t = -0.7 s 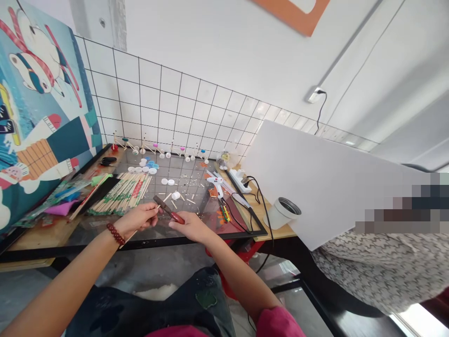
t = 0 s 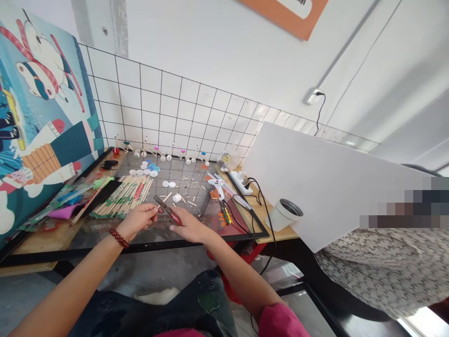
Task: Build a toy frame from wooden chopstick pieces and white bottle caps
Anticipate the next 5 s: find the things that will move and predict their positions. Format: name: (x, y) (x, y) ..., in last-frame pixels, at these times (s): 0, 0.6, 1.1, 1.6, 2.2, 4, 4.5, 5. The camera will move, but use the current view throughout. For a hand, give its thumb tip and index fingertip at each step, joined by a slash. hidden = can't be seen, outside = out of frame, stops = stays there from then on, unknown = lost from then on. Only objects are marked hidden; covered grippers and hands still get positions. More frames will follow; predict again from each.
red-handled pliers: (169, 211) (166, 214) (166, 213) (167, 213) (168, 211) (162, 207) (171, 210) (188, 182)
long wooden chopstick: (149, 216) (150, 216) (151, 214) (151, 214) (155, 212) hidden (139, 199) (163, 221)
right hand: (168, 229)/(163, 212) (165, 230)/(167, 220) (164, 231)/(165, 216) (168, 235)/(163, 212) (170, 227)/(172, 219) (166, 224)/(168, 214) (180, 224)/(179, 214) (176, 196)/(181, 188)

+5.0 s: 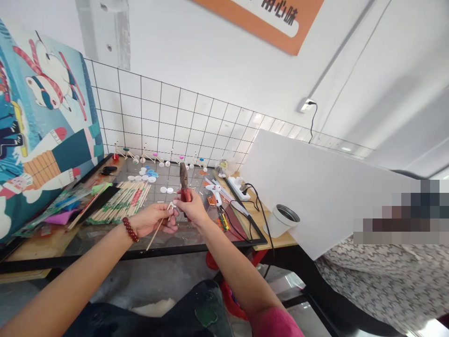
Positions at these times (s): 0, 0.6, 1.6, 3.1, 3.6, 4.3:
red-handled pliers: (185, 187) (177, 193) (187, 190) (183, 197) (177, 208) (178, 220)
long wooden chopstick: (159, 227) (158, 235) (161, 225) (171, 210) (163, 200) (159, 202)
left hand: (178, 212)/(176, 216) (177, 217)/(177, 224) (176, 219)/(172, 224) (176, 216)/(174, 220) (172, 209)/(169, 214) (164, 211)/(163, 212)
right hand: (172, 201)/(178, 193) (167, 211)/(173, 201) (174, 206)/(179, 196) (170, 213)/(177, 204) (170, 224)/(179, 210) (181, 238)/(178, 224)

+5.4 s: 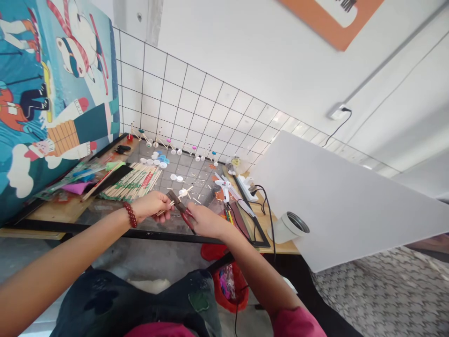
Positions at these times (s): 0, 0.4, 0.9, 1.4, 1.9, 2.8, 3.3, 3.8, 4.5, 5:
red-handled pliers: (182, 209) (178, 204) (176, 205) (177, 205) (174, 203) (209, 200) (209, 197) (213, 203) stops
short chopstick piece: hidden hidden hidden hidden hidden (167, 186) (165, 183) (177, 191) (179, 196) (179, 195)
left hand: (176, 209)/(172, 211) (172, 205)/(168, 209) (170, 206)/(166, 210) (173, 206)/(167, 212) (172, 196)/(164, 205) (175, 184)/(172, 184) (171, 183)/(170, 180) (184, 195)/(181, 195) (186, 197)/(182, 201) (186, 197)/(183, 200)
right hand: (192, 225)/(186, 218) (191, 220)/(184, 213) (177, 222)/(179, 210) (179, 219)/(182, 217) (175, 216)/(179, 212) (204, 206)/(210, 204) (205, 198)/(207, 195) (182, 189)/(178, 188) (183, 191)/(179, 191) (181, 192)/(178, 194)

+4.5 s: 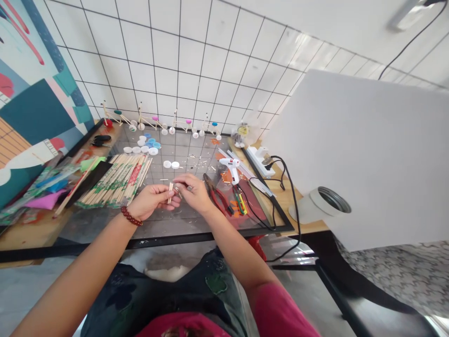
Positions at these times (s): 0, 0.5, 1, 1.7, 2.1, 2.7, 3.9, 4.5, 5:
short chopstick piece: (170, 192) (170, 191) (156, 178) (148, 173) (162, 183) (157, 181) (158, 183) (164, 187) (162, 188)
medium chopstick piece: (173, 192) (172, 194) (177, 199) (161, 218) (161, 218) (161, 218) (161, 218) hidden hidden
cut chopstick piece: hidden hidden hidden (177, 194) (172, 186) (165, 186) hidden hidden hidden
short chopstick piece: hidden hidden hidden (175, 197) (175, 197) (175, 197) (175, 197) (170, 187) (166, 192)
left hand: (179, 193)/(177, 195) (179, 194)/(178, 195) (164, 180)/(164, 179) (156, 174)/(153, 172) (172, 183)/(170, 181) (167, 178)/(163, 179) (160, 184)/(159, 187) (171, 187)/(168, 183) (171, 186)/(166, 188)
right hand: (176, 183)/(172, 184) (173, 186)/(171, 188) (177, 192)/(177, 195) (186, 198)/(185, 200) (175, 194)/(176, 197) (176, 189)/(177, 193) (171, 209)/(172, 207) (173, 194)/(173, 196) (166, 202)/(169, 195)

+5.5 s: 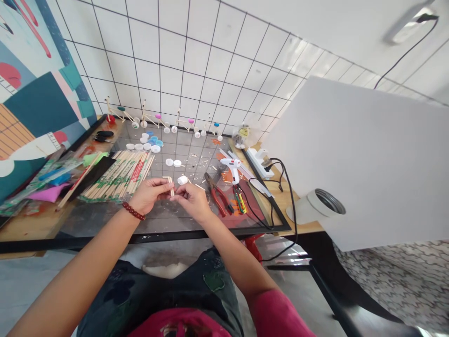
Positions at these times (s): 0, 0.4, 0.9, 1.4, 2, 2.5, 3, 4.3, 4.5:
long wooden chopstick: hidden hidden hidden hidden hidden hidden (164, 165) (183, 187) (187, 186)
short chopstick piece: (170, 185) (170, 187) (175, 200) (158, 177) (163, 185) stops
short chopstick piece: (173, 191) (171, 189) (178, 194) (189, 184) hidden hidden hidden hidden hidden
left hand: (177, 186)/(173, 187) (178, 188)/(172, 188) (184, 200)/(177, 203) (166, 175)/(161, 173) (167, 187)/(167, 188) (146, 181)/(139, 182) (157, 183)/(150, 188) (183, 201)/(186, 199) (184, 199)/(188, 200)
right hand: (167, 197)/(175, 197) (184, 183)/(183, 184) (181, 188)/(180, 193) (185, 185)/(190, 196) (184, 194)/(183, 195) (178, 193)/(180, 194) (180, 186)/(180, 183) (181, 188)/(181, 194) (180, 190)/(186, 194)

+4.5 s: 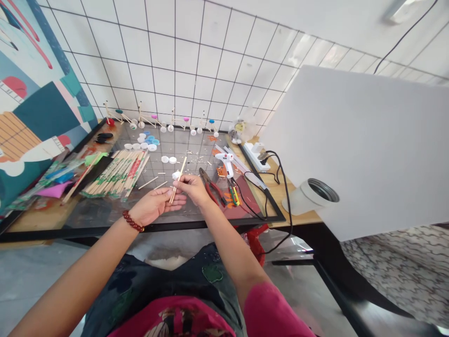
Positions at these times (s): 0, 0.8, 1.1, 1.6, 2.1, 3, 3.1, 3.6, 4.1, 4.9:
red-handled pliers: (212, 187) (212, 187) (212, 187) (206, 183) (189, 193) (183, 195) (181, 195) (183, 196) (189, 195) (194, 196)
left hand: (176, 192)/(181, 193) (178, 193)/(181, 193) (183, 183)/(180, 186) (179, 184)/(178, 184) (175, 186)/(178, 185) (180, 188)/(178, 191) (181, 189)/(179, 192) (183, 194)/(181, 197) (184, 197)/(182, 198) (184, 185)/(182, 196)
right hand: (170, 183)/(178, 187) (171, 182)/(178, 187) (184, 174)/(184, 178) (208, 191)/(214, 195) (200, 201)/(196, 201) (200, 208)/(196, 208) (199, 207)/(195, 208) (199, 207)/(197, 210) (198, 207)/(200, 210) (202, 208)/(200, 202)

